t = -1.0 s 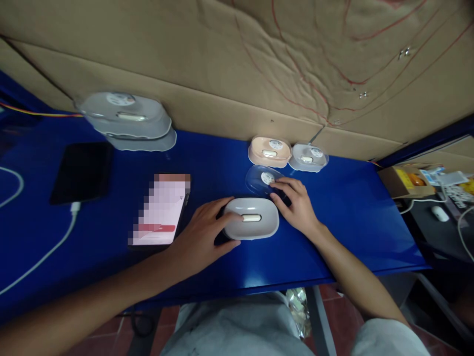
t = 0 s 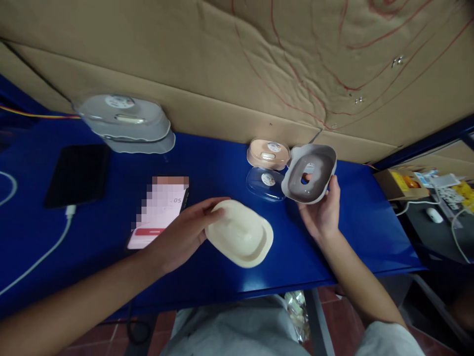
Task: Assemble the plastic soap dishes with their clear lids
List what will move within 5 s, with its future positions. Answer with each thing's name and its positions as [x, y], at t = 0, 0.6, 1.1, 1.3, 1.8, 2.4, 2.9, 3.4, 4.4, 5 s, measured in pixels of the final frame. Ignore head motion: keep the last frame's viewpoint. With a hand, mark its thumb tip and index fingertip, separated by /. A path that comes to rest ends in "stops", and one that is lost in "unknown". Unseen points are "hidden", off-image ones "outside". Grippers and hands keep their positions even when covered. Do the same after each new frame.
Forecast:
grey soap dish body: [309, 174] [242, 215] [240, 215] [241, 219] [246, 225] [243, 231] [231, 214] [232, 217] [233, 220] [274, 207]
clear lid with sticker: [266, 183] [266, 183] [266, 183] [266, 183] [266, 183] [266, 183] [264, 184] [241, 203] [236, 215] [276, 203]
cream soap dish base: [240, 232] [215, 223] [217, 209] [217, 213] [244, 211] [240, 216] [234, 213] hidden hidden hidden
left hand: [229, 209]/[230, 201] [220, 196]/[234, 198] [229, 211]/[232, 200] [238, 234]/[232, 204] [243, 252]/[247, 205] [245, 254]/[250, 218] [218, 194]/[232, 203] [214, 194]/[236, 201] [219, 195]/[239, 204] [229, 208]/[240, 209]
right hand: [330, 178]/[301, 174] [247, 246]/[246, 218] [245, 243]/[241, 218] [250, 240]/[242, 222] [253, 239]/[239, 250] [250, 246]/[242, 244] [267, 204]/[272, 177] [263, 228]/[257, 195] [253, 247]/[248, 212] [286, 228]/[286, 200]

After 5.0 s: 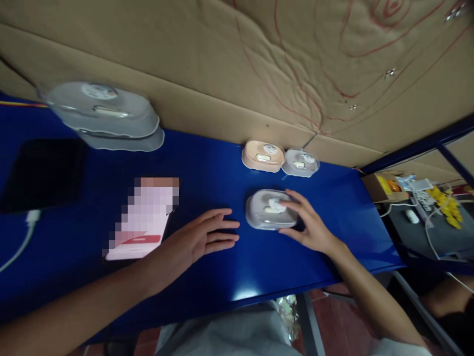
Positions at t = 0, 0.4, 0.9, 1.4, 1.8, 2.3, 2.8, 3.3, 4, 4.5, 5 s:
grey soap dish body: [270, 211] [342, 184] [315, 166] stops
clear lid with sticker: [272, 207] [342, 181] [316, 163] stops
peach soap dish body: [263, 157] [263, 157] [263, 157] [228, 151] [231, 208] [249, 234] [248, 234] [239, 222] [298, 178] [240, 216] [239, 218]
clear lid with sticker: [264, 153] [264, 153] [264, 153] [229, 147] [233, 202] [253, 222] [263, 189] [268, 188] stops
cream soap dish base: hidden hidden hidden hidden hidden hidden [249, 232] [240, 219] [241, 218] [216, 225] [241, 216]
left hand: [224, 213]/[235, 213] [233, 220]/[235, 226] [236, 221]/[236, 230] [233, 220]/[233, 227] [228, 233]/[218, 195] [236, 260]/[238, 212] [235, 255]/[231, 208] [239, 249]/[223, 193] [234, 242]/[222, 188] [235, 243]/[224, 188] [234, 243]/[227, 191]
right hand: [282, 232]/[282, 204] [347, 196]/[350, 183] [320, 178]/[324, 163] [229, 170]/[231, 141] [230, 241]/[219, 204] [257, 241]/[255, 198] [268, 211]/[262, 187] [249, 245]/[243, 221] [308, 188]/[289, 172] [251, 241]/[250, 217] [260, 242]/[248, 210]

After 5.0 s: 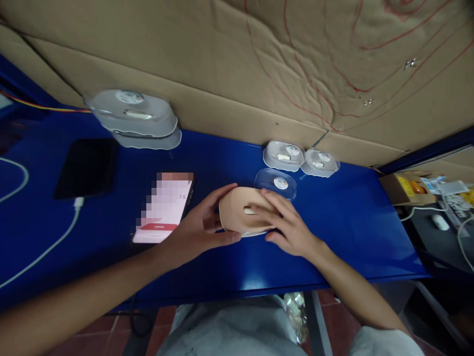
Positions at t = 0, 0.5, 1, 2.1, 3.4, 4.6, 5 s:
peach soap dish body: [246, 211] [248, 209] [248, 210] [322, 203] [340, 167] stops
clear lid with sticker: [276, 184] [284, 178] [249, 205] [324, 200] [342, 164] stops
grey soap dish body: [283, 156] [283, 156] [283, 156] [283, 156] [255, 172] [241, 212] [270, 183]
clear lid with sticker: [284, 152] [284, 152] [284, 152] [284, 152] [256, 169] [273, 177] [273, 177]
cream soap dish base: hidden hidden hidden hidden hidden [240, 212] [245, 227]
left hand: [241, 235]/[236, 187] [240, 227]/[236, 189] [239, 233]/[236, 188] [238, 218]/[238, 206] [235, 216]/[234, 197] [244, 232]/[230, 187] [237, 227]/[232, 188]
right hand: [267, 236]/[255, 204] [288, 191]/[286, 169] [263, 231]/[259, 197] [327, 220]/[333, 193] [256, 186]/[249, 166] [250, 241]/[245, 216] [287, 199]/[273, 194]

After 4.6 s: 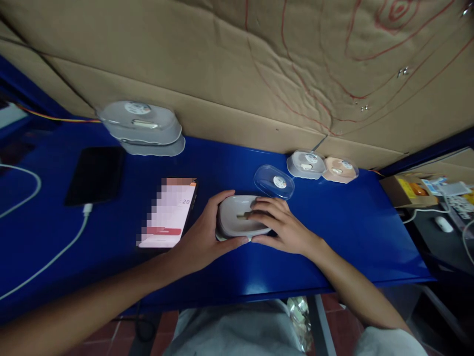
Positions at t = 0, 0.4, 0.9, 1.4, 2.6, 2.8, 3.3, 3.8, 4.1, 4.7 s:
grey soap dish body: [244, 217] [272, 188] [282, 189] [241, 230] [236, 218] [236, 220] [237, 223] [277, 218] [338, 206] [363, 179]
clear lid with sticker: [275, 182] [275, 182] [275, 182] [275, 182] [246, 201] [240, 216] [239, 219] [279, 215] [340, 203] [365, 176]
cream soap dish base: [243, 217] [248, 231] [241, 219] [213, 230] [238, 216] hidden hidden hidden hidden hidden
left hand: [246, 236]/[232, 192] [240, 231]/[234, 193] [234, 205]/[239, 202] [228, 195]/[246, 209] [220, 188]/[235, 204] [221, 190]/[240, 200] [222, 190]/[240, 199] [237, 206]/[244, 206] [240, 214]/[244, 219] [241, 215]/[244, 221]
right hand: [253, 245]/[247, 220] [289, 204]/[275, 198] [284, 220]/[279, 202] [251, 254]/[245, 225] [264, 237]/[259, 196] [253, 248]/[248, 209] [250, 247]/[241, 218] [285, 243]/[287, 204] [344, 220]/[350, 198] [371, 187]/[373, 177]

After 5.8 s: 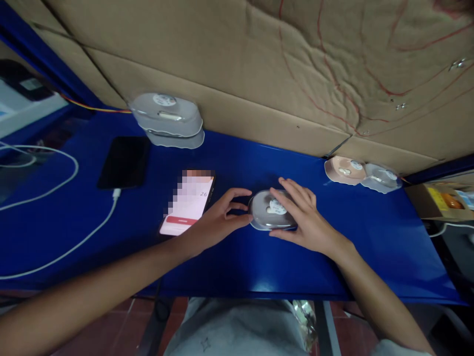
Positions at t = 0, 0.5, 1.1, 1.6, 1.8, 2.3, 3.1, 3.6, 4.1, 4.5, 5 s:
grey soap dish body: [271, 211] [267, 215] [267, 215] [268, 209] [267, 209] [305, 180] [262, 207] [262, 200] [264, 216] [264, 217] [346, 217]
clear lid with sticker: [273, 207] [291, 193] [298, 188] [302, 190] [302, 190] [302, 190] [302, 190] [295, 184] [265, 210] [266, 212] [346, 214]
cream soap dish base: hidden [265, 214] [263, 213] [262, 207] [261, 207] [258, 217] [261, 205] [257, 198] hidden hidden hidden
left hand: [255, 217]/[252, 196] [257, 231]/[254, 187] [259, 232]/[251, 191] [258, 229]/[245, 179] [258, 231]/[246, 181] [248, 204]/[246, 191] [250, 204]/[255, 189] [239, 188]/[245, 183] [246, 195]/[261, 197] [245, 196]/[260, 195] [256, 210]/[259, 209]
right hand: [271, 234]/[268, 194] [293, 214]/[291, 180] [288, 207]/[282, 188] [267, 230]/[263, 206] [267, 231]/[262, 210] [310, 193]/[293, 205] [263, 231]/[253, 211] [290, 198]/[296, 173] [266, 249]/[270, 205] [262, 241]/[264, 205] [346, 237]/[351, 211]

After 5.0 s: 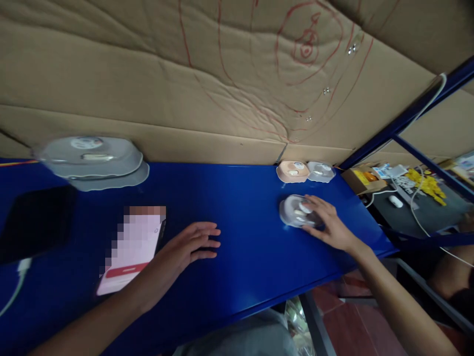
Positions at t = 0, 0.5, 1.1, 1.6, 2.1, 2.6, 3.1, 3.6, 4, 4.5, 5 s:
grey soap dish body: [298, 212] [343, 186] [318, 176] [279, 174] stops
clear lid with sticker: [298, 209] [343, 183] [319, 173] [280, 172] stops
peach soap dish body: [293, 172] [293, 172] [260, 174] [198, 177] [199, 199] [225, 243] [217, 238] [242, 194] [223, 221] [214, 227] [214, 228]
clear lid with sticker: [293, 169] [293, 169] [261, 171] [199, 173] [200, 194] [240, 206] [246, 201] [246, 201] [246, 201] [246, 201] [246, 197]
cream soap dish base: hidden hidden hidden hidden hidden [225, 242] [216, 239] [220, 246] [213, 247] [216, 226] [214, 227]
grey soap dish body: [321, 173] [321, 173] [292, 173] [244, 173] stops
clear lid with sticker: [321, 170] [321, 170] [293, 169] [244, 169] stops
left hand: [212, 231]/[218, 229] [217, 232]/[220, 238] [218, 237]/[222, 242] [214, 239]/[219, 239] [203, 238]/[206, 224] [223, 266]/[210, 216] [222, 256]/[203, 214] [212, 238]/[201, 210] [198, 220]/[206, 219] [191, 213]/[205, 212] [191, 218]/[204, 213]
right hand: [304, 228]/[302, 205] [345, 189]/[345, 181] [324, 183]/[318, 169] [271, 187]/[269, 166] [206, 222]/[193, 209] [244, 225]/[239, 204] [230, 270]/[220, 241] [260, 200]/[240, 198] [237, 246]/[231, 223] [226, 254]/[221, 225] [247, 213]/[249, 188]

